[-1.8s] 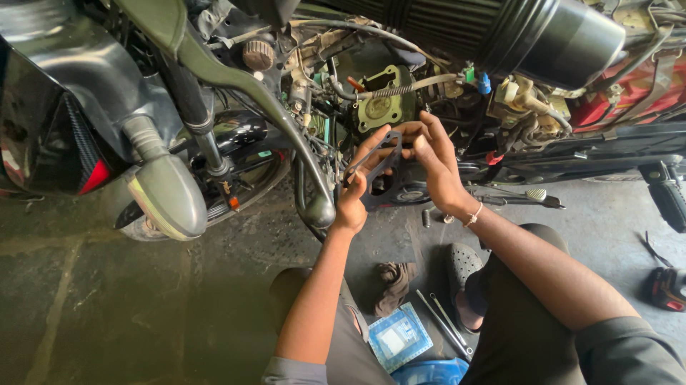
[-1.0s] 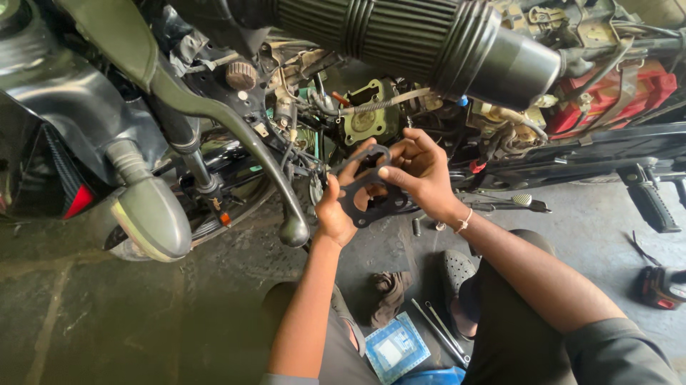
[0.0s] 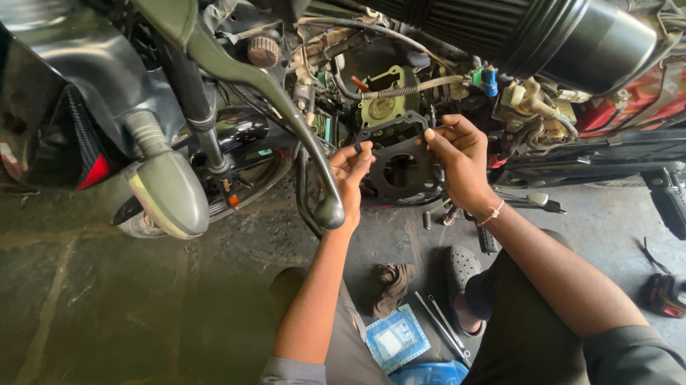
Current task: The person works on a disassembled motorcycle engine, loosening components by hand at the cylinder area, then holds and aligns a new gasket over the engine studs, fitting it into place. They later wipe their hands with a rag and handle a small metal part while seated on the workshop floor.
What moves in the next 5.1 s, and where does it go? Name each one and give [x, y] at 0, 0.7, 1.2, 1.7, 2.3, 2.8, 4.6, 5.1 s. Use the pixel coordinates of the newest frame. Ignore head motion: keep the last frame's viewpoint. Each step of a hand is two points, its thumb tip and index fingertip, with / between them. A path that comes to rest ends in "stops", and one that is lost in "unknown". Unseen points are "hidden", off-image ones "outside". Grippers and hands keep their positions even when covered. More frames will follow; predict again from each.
dark cylinder head gasket: [398, 163] [391, 157] [386, 160] [378, 156] [380, 156] [388, 162] hidden hidden
left hand: [368, 154]/[367, 146] [382, 158]/[365, 144] [375, 157]/[356, 142] [366, 154]/[349, 140] [368, 157]/[350, 144] [374, 165]/[360, 151] [338, 153]/[331, 144] [308, 159]/[302, 151]
right hand: [428, 136]/[436, 120] [412, 152]/[426, 144] [407, 159]/[420, 137] [408, 163]/[416, 136] [409, 160]/[420, 140] [416, 146]/[424, 134] unknown

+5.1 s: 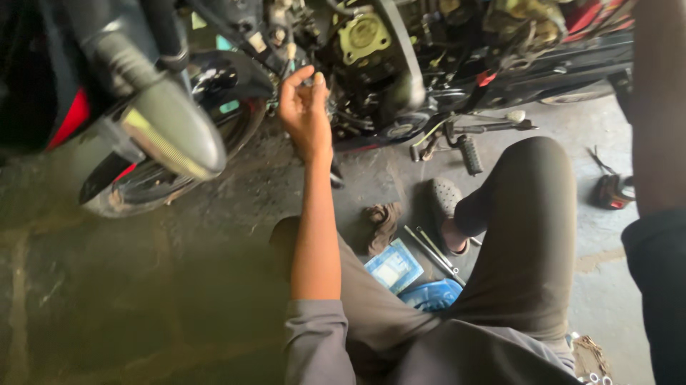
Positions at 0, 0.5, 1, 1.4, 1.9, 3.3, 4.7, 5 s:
brown rag: [383, 226] [383, 226] [388, 223] [386, 222] [374, 212] [500, 176] [514, 178] [536, 171]
left hand: [320, 79]/[311, 72] [281, 109]/[273, 102] [268, 143]/[262, 150] [244, 152]/[246, 158] [221, 165]/[219, 155] [436, 228]/[434, 229] [461, 229]/[469, 204] [461, 204]/[475, 205]

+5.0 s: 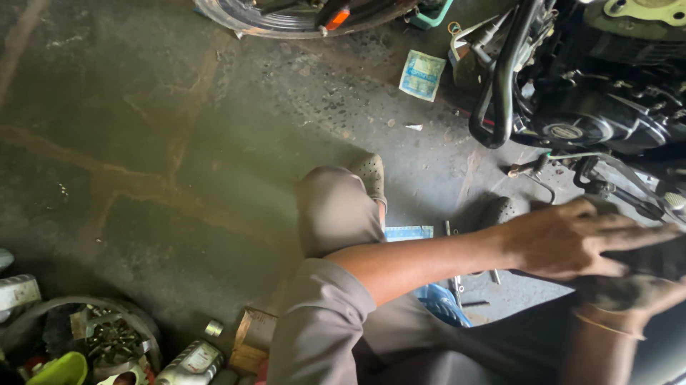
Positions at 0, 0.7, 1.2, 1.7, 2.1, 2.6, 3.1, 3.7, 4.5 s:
brown rag: [627, 262] [606, 244] [655, 260] [604, 279] [651, 278] outside [498, 208] [465, 258] hidden
left hand: [610, 255]/[626, 267] [600, 250]/[642, 243] [596, 281]/[637, 253] [594, 279]/[640, 253] [620, 263]/[654, 241] [656, 370]/outside [515, 140]/[540, 113] [336, 138]/[334, 106] unknown
right hand: [679, 255]/[650, 236] [669, 233]/[642, 218] [669, 239]/[652, 215] [646, 288]/[591, 241] [642, 319]/[624, 267] [653, 352]/[669, 289] [504, 223]/[490, 206] [442, 275]/[427, 222] unknown

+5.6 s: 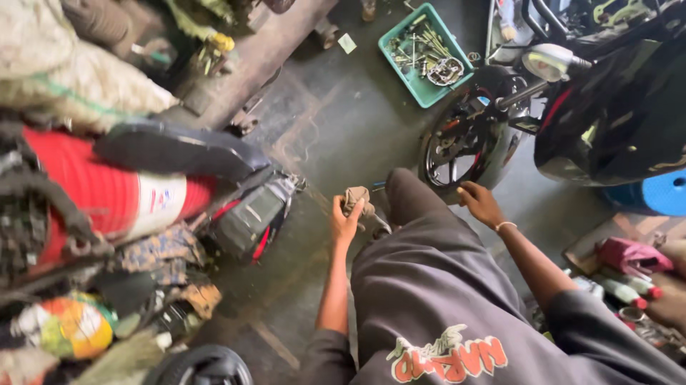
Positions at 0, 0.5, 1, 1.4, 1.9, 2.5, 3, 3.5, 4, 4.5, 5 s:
brown rag: [357, 202] [347, 124] [355, 88] [352, 77] [357, 71] stops
metal cam chain tensioner: hidden hidden hidden [404, 34] [383, 57] [376, 62] [372, 59] stops
small metal screw: hidden hidden hidden hidden [389, 58] [381, 63] [378, 61] stops
left hand: [362, 200]/[351, 201] [353, 127]/[343, 128] [367, 97]/[362, 91] [358, 89]/[357, 81] [377, 65]/[379, 53] [376, 66]/[374, 59] [371, 63]/[369, 57] stops
right hand: [458, 186]/[457, 184] [416, 117]/[419, 119] [409, 40]/[408, 29] [399, 31]/[394, 26] [387, 61]/[390, 48] [382, 62]/[388, 65] [382, 64]/[385, 56] [379, 67]/[381, 60] [376, 63]/[379, 59] stops

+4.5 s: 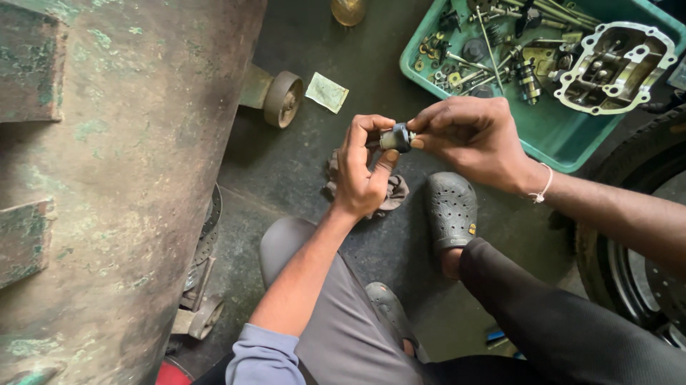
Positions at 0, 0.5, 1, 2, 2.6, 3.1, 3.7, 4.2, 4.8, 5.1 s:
metal cam chain tensioner: [394, 138] [394, 137] [395, 144] [367, 164] [349, 169] [359, 163] [330, 135] [354, 141] [379, 157] [389, 135]
small metal screw: [413, 136] [413, 135] [416, 138] hidden [435, 137] [419, 150] [392, 171] hidden hidden hidden
left hand: [397, 146]/[388, 125] [395, 144]/[388, 126] [398, 155]/[389, 133] [369, 183]/[360, 150] [350, 185]/[342, 154] [350, 181]/[354, 152] [311, 143]/[341, 128] [326, 140]/[358, 125] [355, 162]/[377, 146] [391, 153]/[381, 118]
right hand: [422, 143]/[433, 136] [420, 142]/[429, 135] [428, 145]/[440, 137] [435, 149]/[435, 143] [437, 139]/[429, 125] [435, 150]/[434, 147] [401, 176]/[397, 168] [394, 186]/[385, 177] [398, 171]/[410, 163] [408, 149]/[404, 117]

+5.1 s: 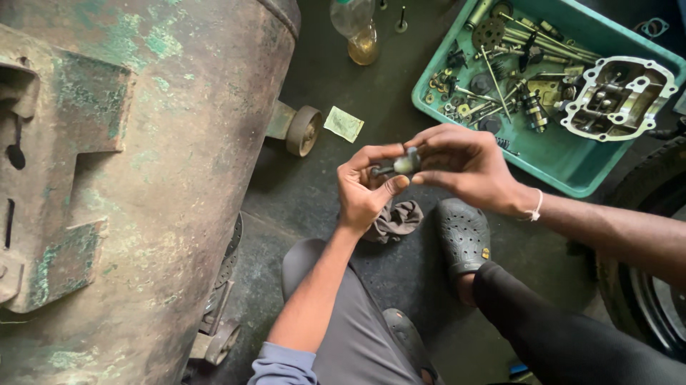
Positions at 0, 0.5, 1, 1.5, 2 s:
metal cam chain tensioner: [403, 164] [413, 152] [410, 156] outside hidden
left hand: [405, 180]/[395, 148] [384, 163]/[380, 155] [383, 163]/[376, 161] [390, 135]/[372, 85] unknown
right hand: [421, 176]/[417, 148] [431, 163]/[428, 139] [427, 165]/[429, 150] unknown

